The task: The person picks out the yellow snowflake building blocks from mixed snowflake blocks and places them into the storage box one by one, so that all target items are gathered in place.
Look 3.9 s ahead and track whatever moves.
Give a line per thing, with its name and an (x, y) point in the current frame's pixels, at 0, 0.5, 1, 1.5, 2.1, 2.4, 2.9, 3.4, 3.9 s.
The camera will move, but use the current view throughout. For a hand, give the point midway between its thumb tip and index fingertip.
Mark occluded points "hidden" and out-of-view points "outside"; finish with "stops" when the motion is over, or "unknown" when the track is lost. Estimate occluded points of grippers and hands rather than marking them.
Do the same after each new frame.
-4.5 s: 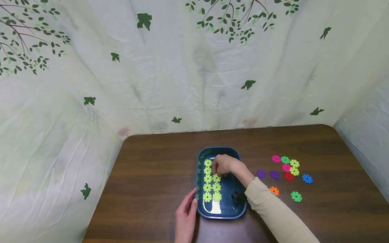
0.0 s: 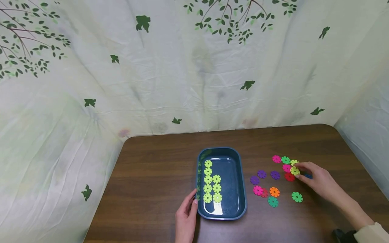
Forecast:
yellow snowflake block: (295, 171) (294, 171) (295, 171) (295, 171) (288, 169) (282, 168) (272, 166) (263, 164) (252, 163)
right hand: (290, 171) (287, 171) (287, 172) (288, 170) (281, 169) (277, 167) (268, 166) (259, 165) (248, 163)

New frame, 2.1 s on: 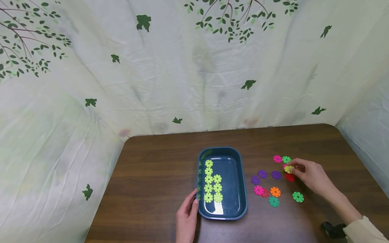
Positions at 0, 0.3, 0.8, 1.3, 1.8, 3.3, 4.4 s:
yellow snowflake block: (289, 169) (283, 168) (273, 166) (264, 164) (253, 163) (226, 165) (218, 168)
right hand: (282, 169) (278, 167) (269, 166) (260, 164) (249, 163) (221, 163) (213, 166)

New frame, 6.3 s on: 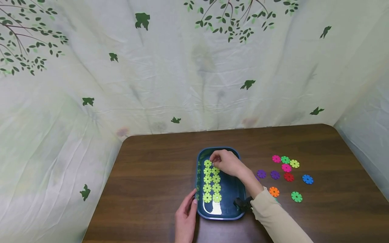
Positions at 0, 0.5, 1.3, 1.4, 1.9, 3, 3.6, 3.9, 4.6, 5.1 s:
right hand: (206, 162) (209, 161) (232, 162) (237, 163) (257, 167) (286, 163) (286, 164) (286, 164) (290, 165) (286, 165)

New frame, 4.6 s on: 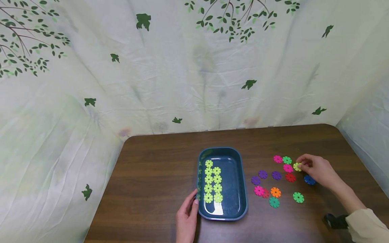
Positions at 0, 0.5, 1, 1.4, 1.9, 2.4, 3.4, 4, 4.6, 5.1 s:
yellow snowflake block: (298, 167) (293, 166) (282, 166) (275, 164) (267, 163) (257, 164) (239, 160) (227, 163) (220, 162) (217, 161)
right hand: (291, 166) (288, 165) (278, 165) (270, 164) (261, 162) (252, 162) (235, 159) (223, 160) (216, 159) (213, 157)

